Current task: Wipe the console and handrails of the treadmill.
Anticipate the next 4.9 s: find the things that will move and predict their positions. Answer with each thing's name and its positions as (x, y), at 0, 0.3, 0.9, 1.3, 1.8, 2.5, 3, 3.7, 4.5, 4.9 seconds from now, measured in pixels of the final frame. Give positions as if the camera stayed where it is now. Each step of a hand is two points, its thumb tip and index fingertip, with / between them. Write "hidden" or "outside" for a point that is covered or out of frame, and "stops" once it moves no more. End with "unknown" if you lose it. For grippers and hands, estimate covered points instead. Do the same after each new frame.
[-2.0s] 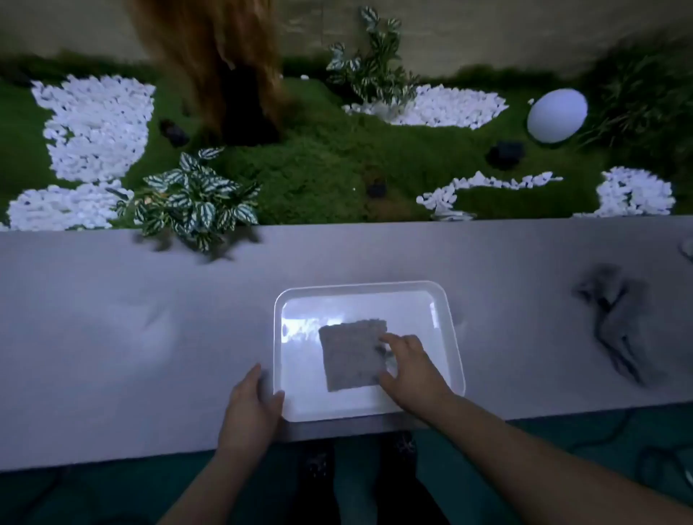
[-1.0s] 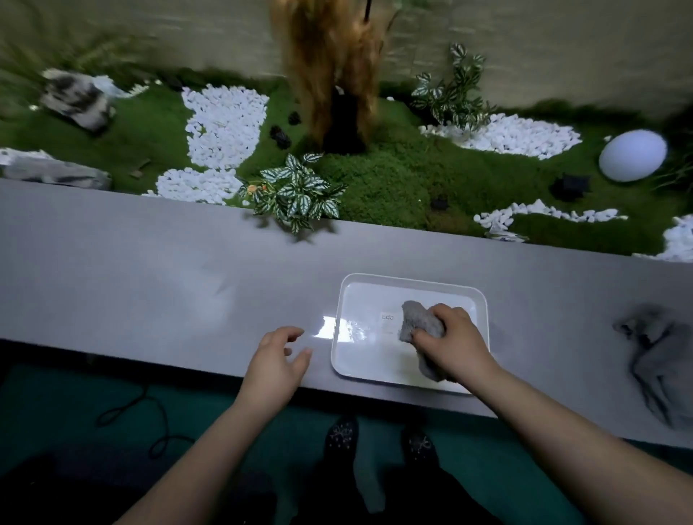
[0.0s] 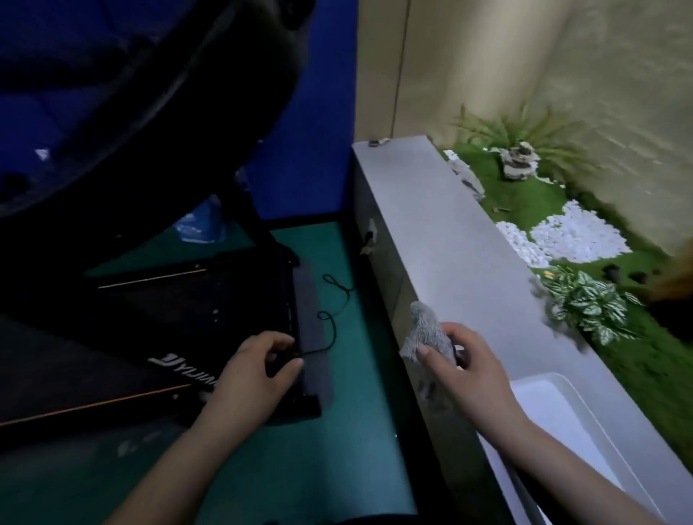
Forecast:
small gray cloth: (428, 346) (265, 329) (55, 177) (0, 209) outside outside (73, 145) outside (47, 168) (208, 62)
left hand: (299, 360)/(295, 340) (146, 366)/(142, 340) outside outside outside outside outside outside outside outside
right hand: (416, 350)/(420, 336) (259, 327)/(267, 313) (97, 206)/(64, 150) outside/(15, 194) outside outside/(2, 199) (73, 152)/(91, 150) outside (56, 199)/(55, 173) (202, 67)/(241, 26)

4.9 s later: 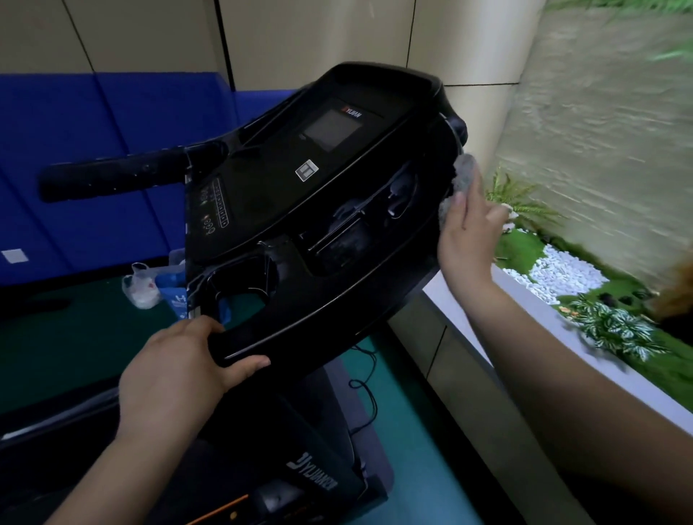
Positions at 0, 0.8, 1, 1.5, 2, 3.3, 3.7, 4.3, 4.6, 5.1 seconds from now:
small gray cloth: (459, 186) (399, 295) (343, 332) (304, 381) (345, 282) (272, 263) (245, 254) (247, 263) (253, 284) (269, 298)
left hand: (271, 360)/(219, 329) (270, 359)/(220, 329) (271, 359)/(221, 331) (269, 357)/(220, 333) (267, 355)/(217, 331) (268, 360)/(220, 338) (268, 357)/(220, 331) (266, 357)/(221, 342) (264, 355)/(220, 345) (265, 361)/(221, 350)
right hand: (459, 191)/(481, 161) (390, 290)/(436, 275) (322, 337)/(382, 306) (308, 350)/(321, 359) (340, 303)/(353, 266) (281, 262)/(264, 261) (255, 259)/(249, 243) (255, 264)/(240, 268) (258, 288)/(252, 289) (271, 290)/(271, 299)

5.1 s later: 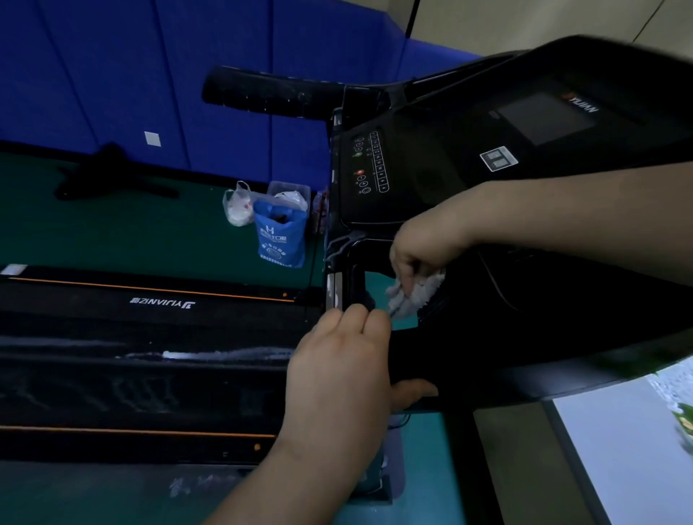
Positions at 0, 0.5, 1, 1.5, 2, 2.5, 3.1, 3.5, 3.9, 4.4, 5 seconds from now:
small gray cloth: (414, 293) (432, 309) (410, 281) (417, 264) (345, 236) (305, 313) (323, 297) (382, 238) (509, 194) (502, 253) (517, 249)
right hand: (420, 287)/(413, 295) (429, 301)/(408, 315) (429, 280)/(411, 285) (427, 270)/(409, 273) (356, 237)/(342, 231) (342, 308)/(323, 316) (344, 295)/(322, 294) (392, 230)/(386, 228) (526, 204)/(505, 189) (503, 252)/(485, 236) (522, 261)/(507, 244)

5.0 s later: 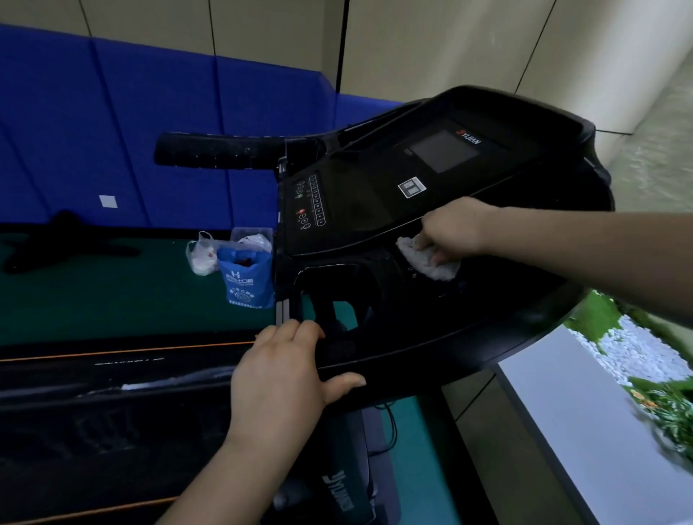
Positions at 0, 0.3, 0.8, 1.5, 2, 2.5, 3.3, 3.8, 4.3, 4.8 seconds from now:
small gray cloth: (429, 258) (475, 235) (453, 246) (459, 241) (438, 286) (434, 288) (465, 272) (462, 282) (485, 271) (521, 224)
right hand: (433, 267)/(422, 254) (475, 244)/(482, 229) (460, 257)/(445, 239) (463, 250)/(450, 234) (441, 295)/(427, 283) (432, 291)/(430, 281) (487, 274)/(480, 275) (450, 287)/(441, 279) (501, 263)/(478, 271) (531, 235)/(504, 217)

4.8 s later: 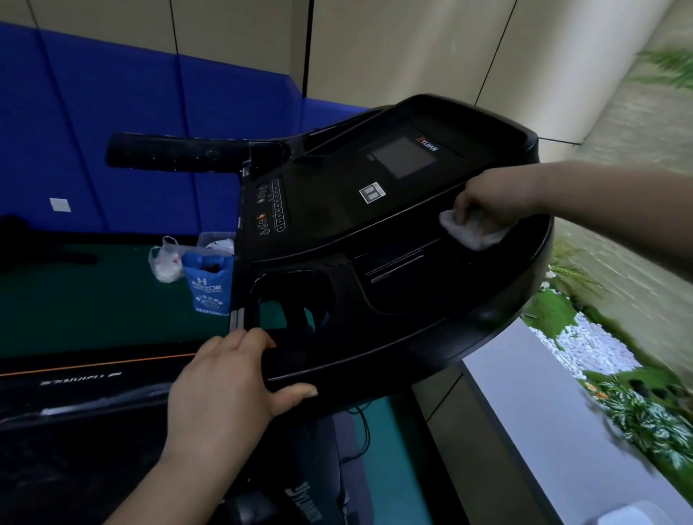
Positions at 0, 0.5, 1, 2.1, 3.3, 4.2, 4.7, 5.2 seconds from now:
small gray cloth: (473, 229) (459, 244) (479, 215) (492, 243) (339, 282) (308, 289) (313, 288) (268, 332)
left hand: (318, 397)/(270, 364) (318, 396)/(270, 361) (318, 395)/(269, 361) (319, 395)/(272, 362) (318, 395)/(270, 362) (317, 393)/(267, 363) (318, 390)/(269, 354) (225, 340)/(244, 320)
right hand: (482, 239)/(458, 223) (470, 266)/(446, 232) (500, 226)/(471, 212) (483, 258)/(501, 251) (337, 291)/(325, 277) (308, 294)/(302, 287) (315, 287)/(313, 280) (263, 354)/(251, 306)

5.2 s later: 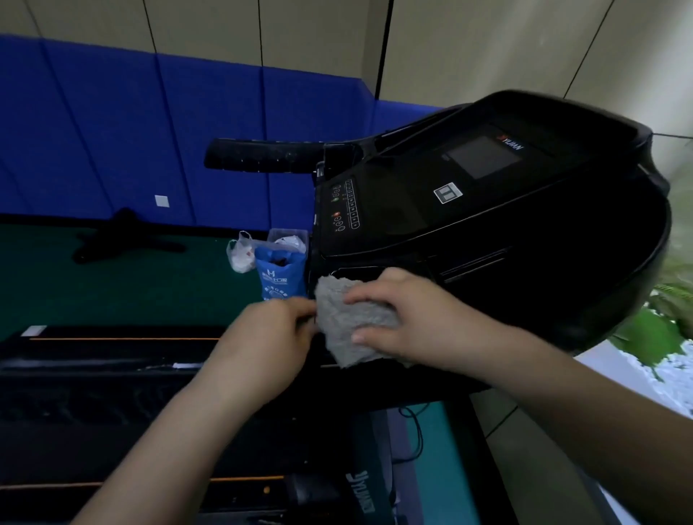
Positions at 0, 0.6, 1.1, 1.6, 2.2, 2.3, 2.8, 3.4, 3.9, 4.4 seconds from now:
small gray cloth: (352, 319) (384, 349) (291, 347) (351, 332) (328, 334) (337, 334) (101, 338) (37, 328) outside outside
left hand: (314, 322)/(329, 307) (405, 353)/(370, 324) (278, 364)/(263, 344) (355, 343)/(345, 341) (360, 357)/(351, 333) (355, 366)/(348, 338) (99, 343)/(108, 337) (21, 340)/(49, 330) outside outside
right hand: (349, 338)/(337, 295) (389, 369)/(373, 315) (390, 379)/(373, 316) (389, 381)/(373, 318) (388, 379)/(374, 323) (387, 380)/(373, 323) (324, 386)/(322, 335) (300, 386)/(298, 347) (300, 391)/(299, 354) (299, 391)/(297, 355)

